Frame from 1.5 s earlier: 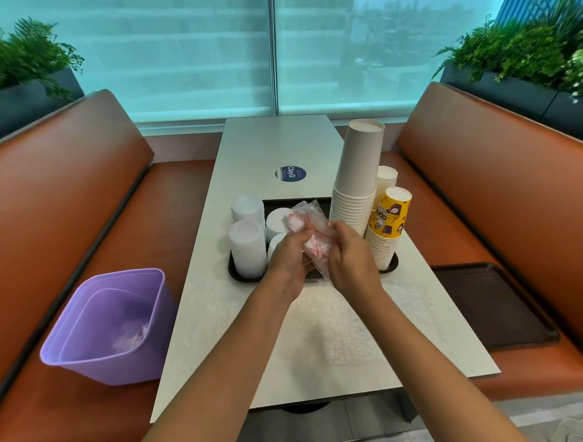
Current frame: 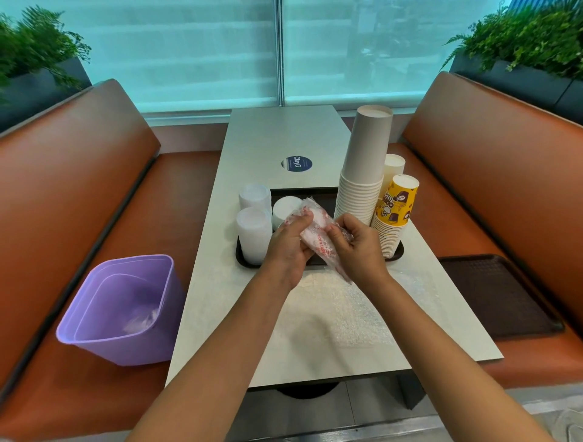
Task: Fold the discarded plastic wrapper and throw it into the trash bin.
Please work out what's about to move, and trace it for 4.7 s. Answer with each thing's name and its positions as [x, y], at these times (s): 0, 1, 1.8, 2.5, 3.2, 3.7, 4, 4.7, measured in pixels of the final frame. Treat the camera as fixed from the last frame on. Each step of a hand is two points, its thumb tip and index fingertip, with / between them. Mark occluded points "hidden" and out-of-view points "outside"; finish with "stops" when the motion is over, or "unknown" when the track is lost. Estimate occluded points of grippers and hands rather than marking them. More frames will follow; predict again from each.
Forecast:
red-printed plastic wrapper: [319, 235] [340, 265] [360, 278] [364, 268] [349, 255] [350, 267] [356, 261] [374, 261]
left hand: [312, 214]/[315, 210] [352, 253]/[346, 252] [347, 270]/[356, 265] [359, 275]/[361, 261] [348, 257]/[348, 249] [351, 277]/[350, 265] [358, 265]/[349, 243] [353, 252]/[352, 245]
right hand: [324, 224]/[327, 234] [347, 270]/[352, 272] [360, 275]/[361, 260] [375, 264]/[368, 255] [359, 269]/[362, 251] [361, 248]/[363, 234] [368, 241]/[367, 246] [375, 255]/[383, 237]

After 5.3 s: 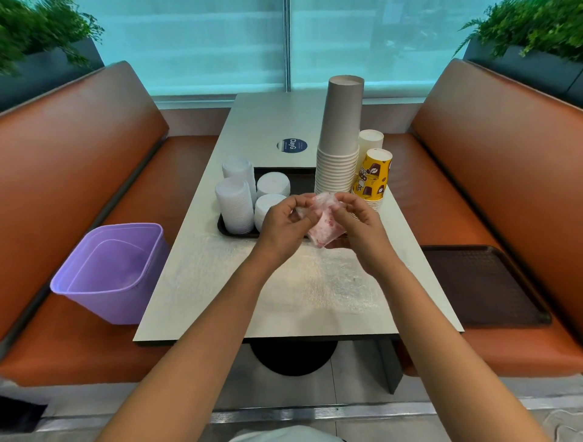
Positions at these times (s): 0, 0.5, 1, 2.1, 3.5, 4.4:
red-printed plastic wrapper: [322, 220] [330, 211] [323, 215] [325, 217] [267, 230] [106, 249]
left hand: [320, 211]/[321, 206] [329, 211]/[314, 191] [324, 211]/[315, 185] [314, 206]/[317, 205] [261, 237]/[249, 214] [109, 243]/[109, 240]
right hand: [332, 205]/[330, 199] [344, 196]/[341, 198] [319, 203]/[321, 192] [333, 207]/[332, 207] [293, 207]/[281, 213] [119, 237]/[128, 227]

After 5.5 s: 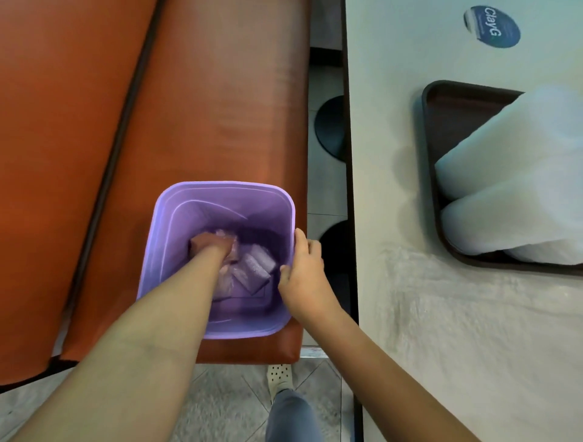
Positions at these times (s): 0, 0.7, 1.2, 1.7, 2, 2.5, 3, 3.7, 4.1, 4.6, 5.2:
clear plastic wrapper: [492, 337] [492, 337] [492, 337] [543, 323] [568, 335] outside [532, 315] [477, 305] [484, 310] [521, 297] outside
left hand: [232, 241]/[220, 247] [466, 299]/[453, 262] [457, 375]/[414, 332] [456, 400]/[430, 369] [521, 408]/[500, 378] outside outside outside/[552, 314] outside/[568, 348] outside outside
right hand: [287, 268]/[289, 224] [500, 319]/[492, 281] outside outside outside outside outside outside outside outside outside

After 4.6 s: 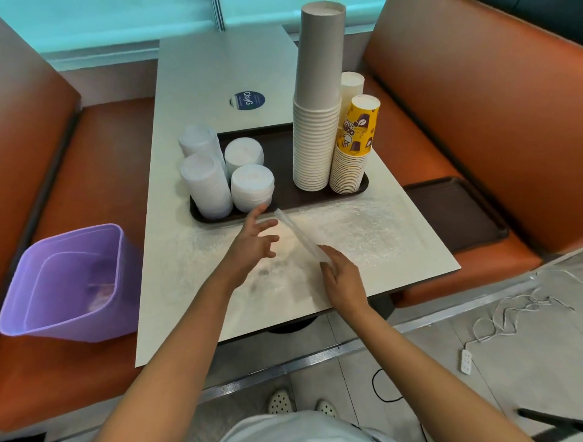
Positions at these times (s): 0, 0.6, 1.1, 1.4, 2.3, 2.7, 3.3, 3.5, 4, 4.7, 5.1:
clear plastic wrapper: [305, 242] [355, 236] [364, 248] [358, 249] [354, 253] [347, 239] [327, 253] [322, 274] [323, 253] stops
left hand: [270, 246]/[269, 204] [328, 233]/[330, 234] [340, 228]/[337, 234] [341, 228]/[336, 232] [337, 241]/[340, 241] [334, 234]/[339, 220] [306, 258]/[318, 246] [302, 279]/[309, 269] [308, 241]/[294, 254] [308, 248]/[315, 234] [300, 260]/[307, 245]
right hand: [326, 260]/[316, 248] [374, 242]/[361, 243] [393, 246]/[413, 227] [390, 234]/[399, 221] [378, 244]/[389, 216] [384, 223]/[379, 219] [353, 268]/[349, 266] [348, 280]/[343, 275] [350, 243]/[349, 234] [337, 246]/[335, 242] [346, 262]/[340, 253]

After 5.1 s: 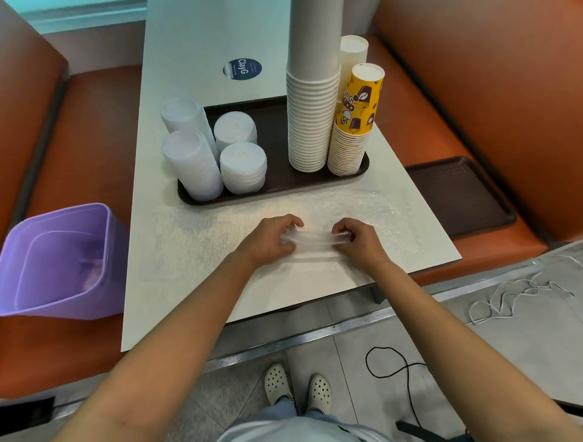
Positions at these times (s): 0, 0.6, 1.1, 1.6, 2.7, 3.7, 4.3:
clear plastic wrapper: [315, 241] [314, 251] [316, 252] [322, 222] [319, 223] [316, 234] [324, 194]
left hand: [291, 246]/[299, 230] [287, 251]/[292, 249] [301, 254]/[296, 253] [296, 225]/[295, 225] [308, 223]/[310, 227] [308, 232]/[300, 218] [325, 216]/[327, 199]
right hand: [340, 249]/[334, 240] [346, 252]/[330, 252] [332, 247]/[334, 245] [346, 229]/[342, 229] [339, 233]/[335, 229] [333, 233]/[326, 218] [333, 192]/[335, 188]

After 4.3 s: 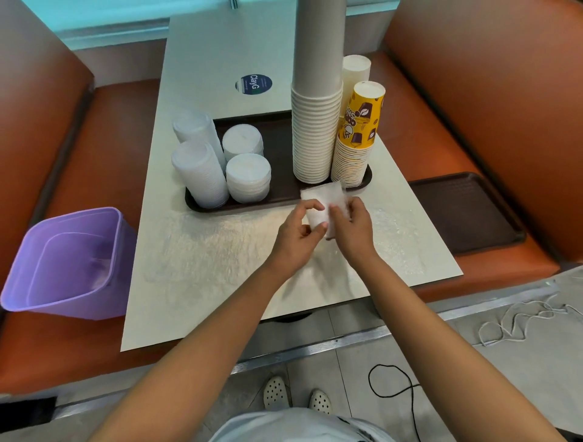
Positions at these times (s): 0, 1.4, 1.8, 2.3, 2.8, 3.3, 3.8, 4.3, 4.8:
clear plastic wrapper: [324, 205] [96, 256] [101, 278] [115, 286] hidden hidden hidden hidden hidden
clear plastic wrapper: [273, 242] [273, 242] [273, 242] [273, 242] [273, 242] [273, 242] [239, 231] [279, 234] [285, 237]
left hand: [325, 227]/[326, 210] [83, 252]/[92, 236] [88, 274]/[99, 268] [104, 287]/[99, 286] [133, 221]/[135, 215] [175, 267]/[148, 243] [173, 240]/[152, 208] [246, 254]/[233, 223] [261, 227]/[247, 207]
right hand: [334, 203]/[336, 199] [124, 262]/[111, 224] [96, 264]/[119, 238] [108, 273]/[119, 263] [157, 232]/[161, 216] [287, 261]/[292, 237] [272, 251]/[281, 230] [279, 237]/[276, 227] [297, 232]/[286, 234]

